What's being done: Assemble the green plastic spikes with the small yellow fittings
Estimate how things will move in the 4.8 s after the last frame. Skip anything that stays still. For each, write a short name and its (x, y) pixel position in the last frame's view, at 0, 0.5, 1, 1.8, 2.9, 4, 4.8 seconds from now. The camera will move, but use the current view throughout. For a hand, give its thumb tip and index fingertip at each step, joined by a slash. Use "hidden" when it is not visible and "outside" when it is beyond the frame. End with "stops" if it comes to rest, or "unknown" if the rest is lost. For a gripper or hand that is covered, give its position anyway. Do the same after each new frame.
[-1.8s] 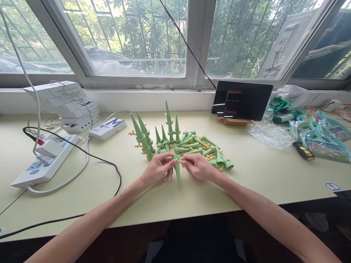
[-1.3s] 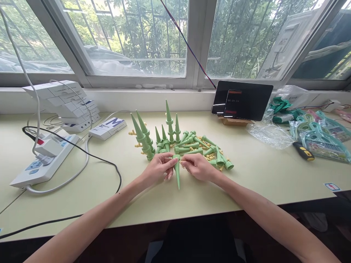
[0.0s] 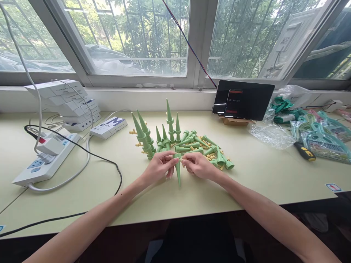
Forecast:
left hand: (180, 159)/(177, 161) (180, 160)/(178, 161) (179, 159)/(178, 160) (178, 159)/(178, 158) (175, 156)/(176, 158) (193, 150)/(189, 157) (174, 158)/(173, 162)
right hand: (182, 161)/(188, 168) (182, 161)/(187, 168) (181, 161)/(186, 168) (183, 159)/(182, 163) (188, 151)/(187, 153) (190, 155)/(191, 160) (183, 156)/(183, 159)

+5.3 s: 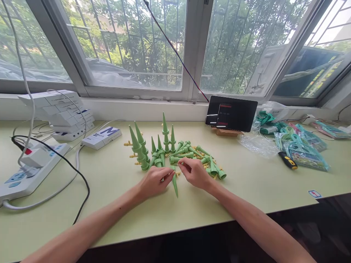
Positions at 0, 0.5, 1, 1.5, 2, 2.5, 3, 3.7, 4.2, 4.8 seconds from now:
left hand: (172, 173)/(170, 180) (172, 173)/(171, 179) (172, 169)/(173, 171) (169, 166)/(170, 170) (169, 167)/(170, 170) (170, 166)/(170, 170) (174, 173)/(174, 173) (174, 172)/(174, 175) (172, 171)/(173, 174) (171, 168)/(172, 171)
right hand: (180, 165)/(178, 168) (180, 165)/(179, 168) (187, 158)/(184, 160) (185, 164)/(182, 166) (187, 168)/(183, 171) (184, 165)/(179, 167) (178, 167)/(174, 167) stops

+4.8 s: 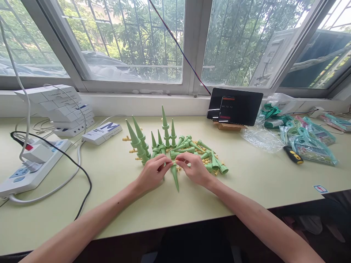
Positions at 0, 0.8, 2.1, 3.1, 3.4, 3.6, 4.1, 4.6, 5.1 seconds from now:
green plastic spike: (175, 176) (175, 176) (173, 168) (173, 168) (172, 168) stops
small yellow fitting: (179, 169) (179, 169) (177, 161) stops
left hand: (171, 163)/(172, 166) (173, 164)/(173, 164) (170, 159)/(170, 158) (169, 159)/(170, 158) (169, 159)/(170, 158) (169, 160)/(171, 158) stops
right hand: (177, 162)/(175, 163) (184, 156)/(182, 158) (179, 159)/(178, 161) (179, 159)/(178, 159) (178, 160)/(178, 161) (177, 160)/(178, 163) (177, 159)/(181, 169) (177, 162)/(177, 164) (177, 163)/(178, 165)

